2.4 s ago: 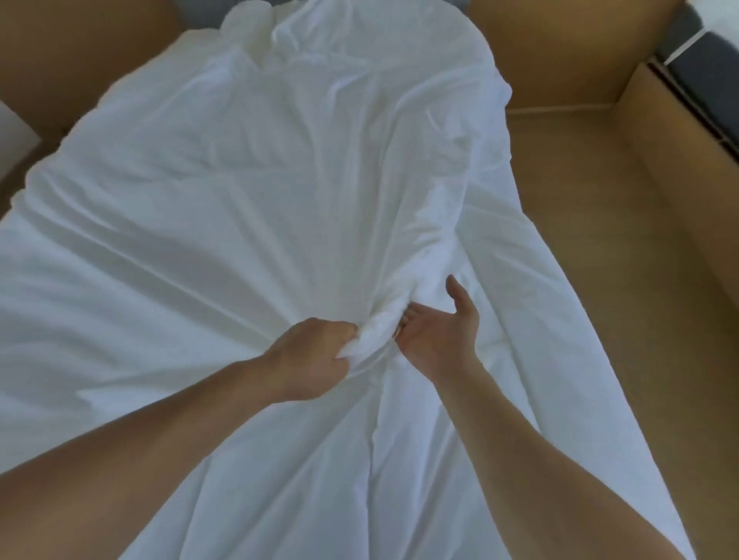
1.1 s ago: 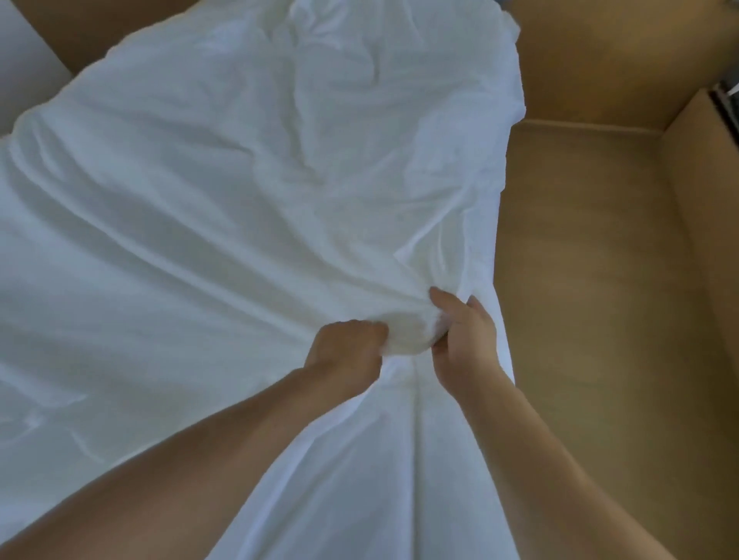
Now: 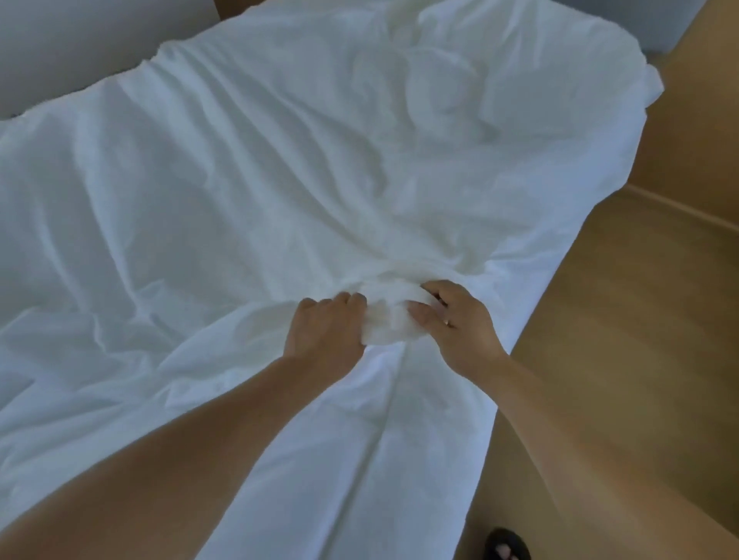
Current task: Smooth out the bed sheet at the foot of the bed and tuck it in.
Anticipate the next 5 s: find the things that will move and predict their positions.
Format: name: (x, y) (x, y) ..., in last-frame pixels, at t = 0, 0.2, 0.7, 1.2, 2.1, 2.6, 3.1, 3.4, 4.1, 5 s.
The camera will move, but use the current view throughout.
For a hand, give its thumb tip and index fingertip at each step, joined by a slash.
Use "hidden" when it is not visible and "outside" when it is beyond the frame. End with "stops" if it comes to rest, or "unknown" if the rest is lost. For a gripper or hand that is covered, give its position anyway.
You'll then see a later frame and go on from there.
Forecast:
white duvet with cover: (312, 219) (322, 227) (378, 218) (367, 176) (373, 159) (337, 163) (340, 159) (326, 194) (348, 194) (353, 250)
left hand: (361, 327)/(362, 304) (377, 342)/(379, 288) (475, 372)/(452, 318) (374, 274)/(377, 261) (316, 201)/(323, 195) (291, 196)/(298, 191) (336, 228)/(359, 205) (378, 299)/(386, 256) (392, 278)/(384, 256) (412, 324)/(437, 272)
right hand: (414, 304)/(416, 306) (467, 318)/(485, 289) (491, 273)/(485, 242) (472, 219)/(466, 236) (509, 202)/(523, 208) (456, 229)/(454, 229) (459, 303)/(437, 277) (515, 290)/(544, 299) (552, 240)/(535, 224) (508, 377)/(507, 363)

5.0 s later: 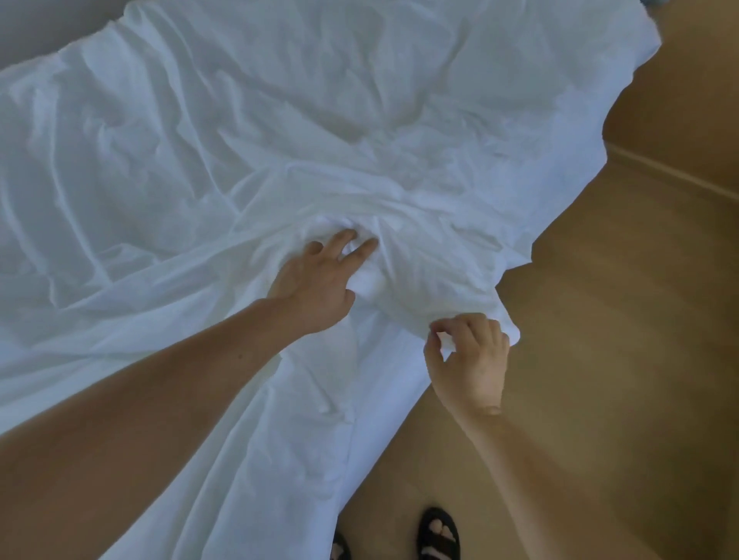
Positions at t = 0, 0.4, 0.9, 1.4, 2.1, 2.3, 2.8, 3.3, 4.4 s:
white duvet with cover: (283, 208) (293, 218) (261, 207) (257, 253) (354, 199) (344, 187) (297, 217) (279, 181) (292, 176)
left hand: (347, 281)/(371, 230) (346, 287)/(364, 248) (323, 301)/(338, 238) (360, 354)/(381, 299) (476, 276)/(451, 299) (449, 270)/(445, 276) (427, 354)/(461, 279) (446, 185)/(382, 217) (345, 260)/(380, 187)
right hand: (437, 331)/(439, 319) (433, 312)/(440, 294) (465, 340)/(463, 363) (462, 448)/(454, 473) (461, 365)/(517, 313) (430, 342)/(457, 306) (468, 350)/(440, 349) (539, 319)/(514, 295) (467, 277)/(443, 274)

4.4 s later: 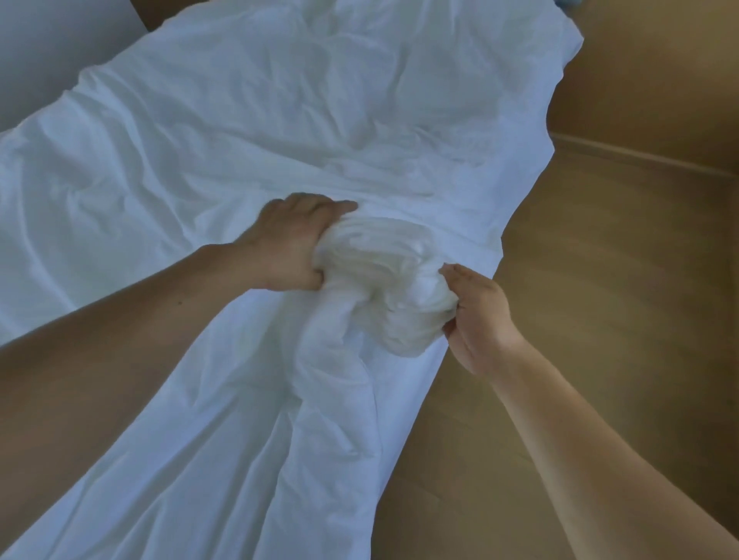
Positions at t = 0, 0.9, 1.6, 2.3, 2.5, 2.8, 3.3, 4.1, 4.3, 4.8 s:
white duvet with cover: (260, 208) (249, 209) (216, 304) (67, 406) (104, 425) (44, 483) outside outside outside outside
left hand: (324, 279)/(346, 206) (362, 259)/(359, 248) (364, 471)/(295, 396) outside/(111, 540) outside outside outside outside outside outside
right hand: (440, 275)/(417, 276) (387, 369)/(388, 377) (336, 428)/(380, 340) outside outside outside outside outside outside outside

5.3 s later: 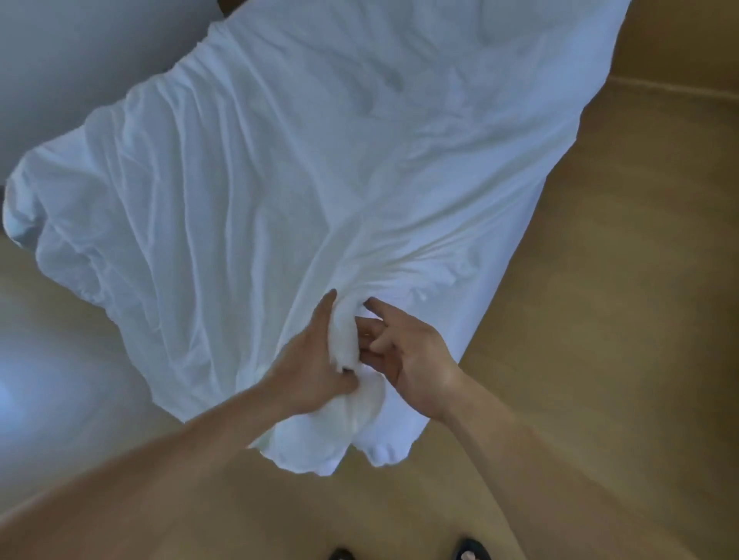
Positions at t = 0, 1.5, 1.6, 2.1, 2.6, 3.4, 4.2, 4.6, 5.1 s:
white duvet with cover: (329, 196) (259, 81) (256, 74) (239, 65) (249, 36) (247, 44) (240, 12) (224, 24) (204, 21)
left hand: (363, 376)/(336, 284) (182, 90)/(178, 74) (176, 79)/(171, 64) (198, 81)/(203, 69) (258, 97)/(270, 62) (244, 137)/(247, 127) (228, 31)/(237, 34) (225, 53)/(234, 53) (205, 67)/(231, 69)
right hand: (375, 352)/(347, 309) (288, 139)/(308, 118) (287, 124)/(303, 106) (292, 100)/(309, 88) (285, 62)/(292, 75) (327, 123)/(337, 112) (326, 70)/(326, 95) (323, 93)/(344, 81) (201, 120)/(236, 132)

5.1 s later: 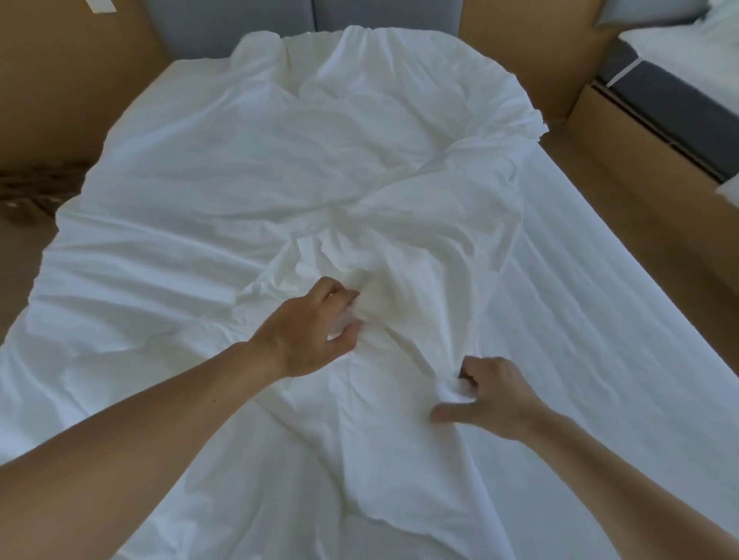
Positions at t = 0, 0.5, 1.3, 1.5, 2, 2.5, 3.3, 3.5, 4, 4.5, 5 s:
white duvet with cover: (294, 248) (321, 228) (299, 242) (279, 255) (256, 268) (239, 319) (186, 346) (159, 357) (135, 379) hidden hidden
left hand: (359, 322)/(356, 296) (353, 276)/(371, 234) (342, 249)/(332, 254) (337, 364)/(336, 276) (310, 293)/(307, 296) (240, 431)/(254, 439) (111, 438)/(92, 443) (143, 418)/(142, 433) (156, 456)/(186, 413) outside unknown
right hand: (422, 414)/(468, 392) (443, 316)/(472, 286) (432, 300)/(435, 307) (429, 339)/(450, 381) (347, 401)/(378, 313) (405, 502)/(419, 518) (298, 382)/(297, 390) (297, 385)/(330, 327) (279, 431)/(277, 414) unknown

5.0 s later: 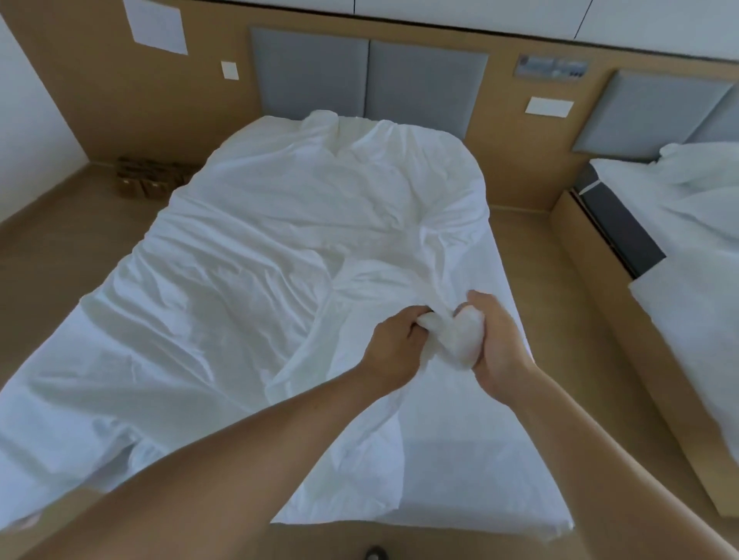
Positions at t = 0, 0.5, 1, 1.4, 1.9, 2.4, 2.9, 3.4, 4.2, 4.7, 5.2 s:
white duvet with cover: (294, 277) (358, 297) (494, 298) (521, 312) (593, 272) (600, 240) (537, 247) (534, 251) (518, 249) (528, 256) (522, 255)
left hand: (415, 323)/(439, 322) (466, 332)/(474, 344) (614, 358)/(603, 350) (636, 358)/(625, 355) (666, 286)/(634, 296) (649, 271)/(654, 271) (597, 260)/(605, 261) (587, 272)/(630, 281) (562, 248)/(568, 244) (585, 260)/(575, 266) (581, 246)/(595, 238)
right hand: (459, 297)/(451, 321) (502, 329)/(530, 342) (653, 333)/(643, 343) (657, 346)/(658, 346) (692, 295)/(738, 300) (674, 252)/(668, 251) (637, 254)/(616, 227) (608, 238)/(616, 238) (586, 236)/(589, 255) (601, 200)/(622, 203) (572, 260)/(578, 234)

